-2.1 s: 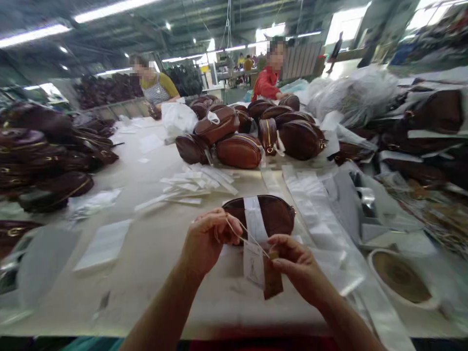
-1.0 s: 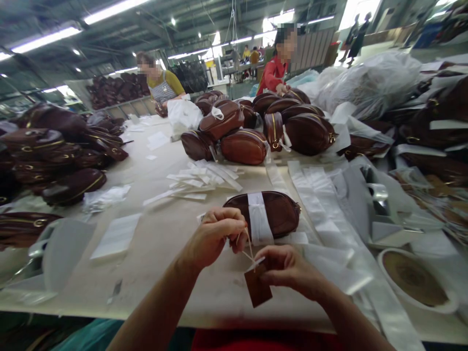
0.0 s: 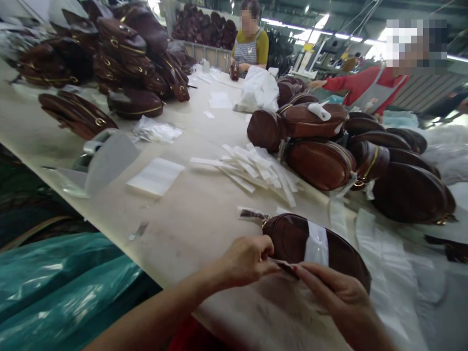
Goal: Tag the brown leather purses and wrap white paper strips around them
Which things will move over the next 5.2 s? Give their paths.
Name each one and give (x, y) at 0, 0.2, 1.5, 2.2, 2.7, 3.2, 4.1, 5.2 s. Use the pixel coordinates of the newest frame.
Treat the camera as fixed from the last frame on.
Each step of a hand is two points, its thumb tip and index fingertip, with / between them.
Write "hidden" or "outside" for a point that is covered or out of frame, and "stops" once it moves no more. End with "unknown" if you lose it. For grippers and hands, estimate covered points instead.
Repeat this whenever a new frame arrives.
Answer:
paper hang tag with string: (285, 266) (306, 257) (298, 243) (297, 242) hidden hidden hidden (280, 231)
dark brown leather purse with white band: (316, 252) (311, 257) (308, 261) (305, 259) (308, 246) stops
left hand: (278, 265)/(272, 261) (259, 231)/(271, 221) (257, 225)/(261, 225) (257, 226)/(262, 223) (242, 226)/(251, 225) (243, 225)/(251, 223) (257, 223)/(253, 220) (257, 206)/(262, 207)
right hand: (295, 274)/(287, 272) (295, 237)/(291, 239) (268, 212)/(274, 224) (264, 215)/(270, 225) (260, 220)/(257, 224) (259, 220)/(258, 226) (263, 220)/(259, 225) (281, 232)/(269, 223)

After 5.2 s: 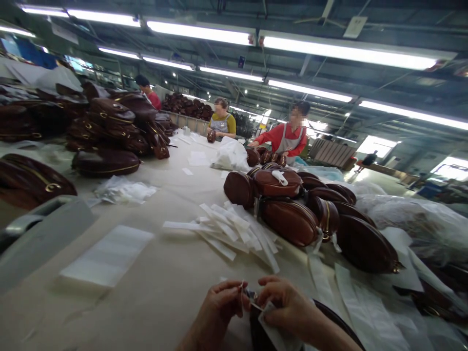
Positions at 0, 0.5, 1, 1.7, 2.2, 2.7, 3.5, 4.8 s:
paper hang tag with string: (272, 325) (241, 332) (243, 315) (246, 294) (239, 287) hidden hidden (211, 319)
dark brown leather purse with white band: (307, 331) (307, 331) (307, 331) (307, 331) (307, 331) (307, 331) (307, 331) (301, 340)
left hand: (243, 291)/(247, 287) (243, 301)/(251, 288) (228, 280)/(234, 272) (231, 282)/(235, 275) (234, 290)/(241, 276) (242, 300)/(246, 293) (236, 293)/(236, 296) (194, 257)/(195, 259)
right hand: (273, 324)/(257, 311) (258, 331)/(245, 328) (245, 335)/(227, 321) (248, 297)/(246, 310) (247, 296)/(240, 302) (244, 295)/(240, 303) (240, 304)/(236, 310) (294, 300)/(284, 284)

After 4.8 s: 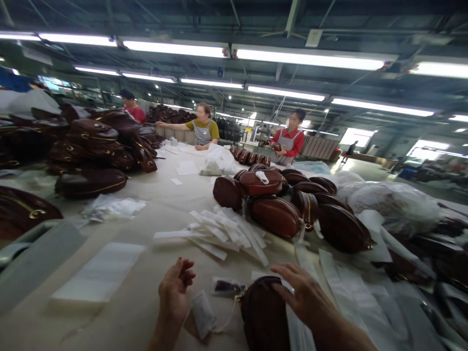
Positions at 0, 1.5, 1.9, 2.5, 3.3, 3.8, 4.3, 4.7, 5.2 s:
paper hang tag with string: (203, 314) hidden (429, 247) hidden hidden hidden hidden hidden hidden
dark brown leather purse with white band: (282, 317) outside outside hidden hidden hidden hidden hidden hidden
reddish brown leather purse: (276, 216) (276, 216) (276, 216) (276, 216) (273, 215) (300, 232) (288, 316) (281, 326) (270, 335)
right hand: (274, 284)/(267, 272) outside/(343, 333) outside (393, 289)/(390, 288) (280, 217)/(286, 202) (311, 232)/(321, 227) (303, 349)/(300, 302) outside/(286, 298) (309, 350)/(298, 324)

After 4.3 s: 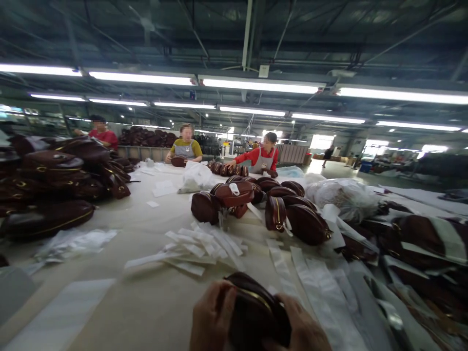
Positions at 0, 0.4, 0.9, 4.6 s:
reddish brown leather purse: (254, 314) (248, 328) (237, 338) (263, 310)
left hand: (232, 293)/(231, 292) (258, 313)/(258, 288) (238, 344)/(244, 317) (264, 301)/(262, 283)
right hand: (268, 342)/(267, 299) outside/(248, 296) (264, 336)/(253, 315) (261, 317)/(269, 304)

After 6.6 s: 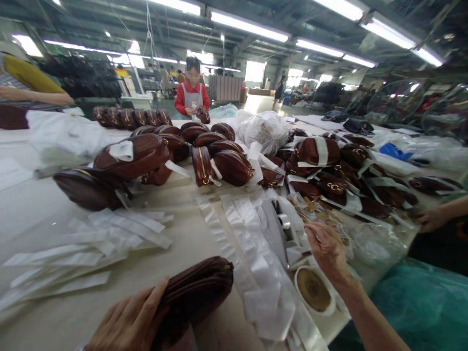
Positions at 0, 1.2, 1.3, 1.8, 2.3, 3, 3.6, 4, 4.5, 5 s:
reddish brown leather purse: (186, 300) (141, 276) (143, 279) (154, 280) (155, 278) (152, 280) (183, 297) (188, 297) (196, 290) (195, 283)
long white paper strip: (217, 232) (211, 291) (213, 294) (216, 317) (216, 314) (212, 318) outside outside outside outside
left hand: (159, 313)/(166, 280) (109, 273)/(114, 263) (114, 273)/(118, 265) (130, 270)/(134, 259) (129, 270)/(132, 259) (128, 271)/(129, 260) (175, 267)/(178, 264) (179, 269)/(180, 266) (189, 258)/(188, 259) (188, 260)/(184, 262)
right hand: (306, 231)/(302, 228) (225, 305)/(229, 302) (223, 304)/(226, 308) (219, 316)/(223, 301) (220, 311)/(219, 309) (213, 314)/(215, 329) outside/(196, 329) (202, 347)/(199, 335) outside/(200, 340) (206, 349)/(197, 330)

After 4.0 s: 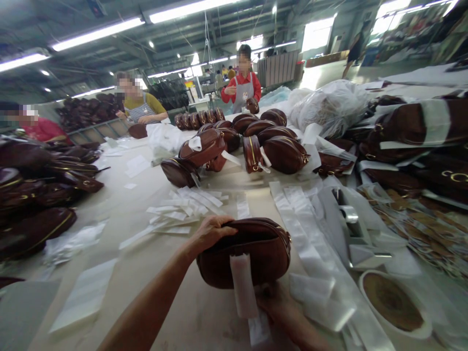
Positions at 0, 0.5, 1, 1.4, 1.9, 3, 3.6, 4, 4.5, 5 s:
reddish brown leather purse: (244, 253) (250, 253) (248, 249) (249, 249) (251, 251) (250, 250) (252, 251) (254, 250) (255, 254) (253, 257)
long white paper strip: (257, 327) (256, 326) (255, 318) (256, 293) (246, 212) (246, 212) (246, 212) (246, 212) (243, 211) (240, 234)
left hand: (237, 231)/(237, 231) (244, 227)/(243, 229) (242, 230)/(239, 232) (246, 227)/(241, 226) (239, 230)/(242, 227) (239, 228)/(243, 227) (244, 228)/(244, 226) (246, 229)/(245, 231) (246, 230)/(244, 231) (237, 228)/(242, 222)
right hand: (254, 297)/(251, 289) (262, 308)/(251, 294) (256, 300)/(249, 285) (255, 302)/(252, 284) unknown

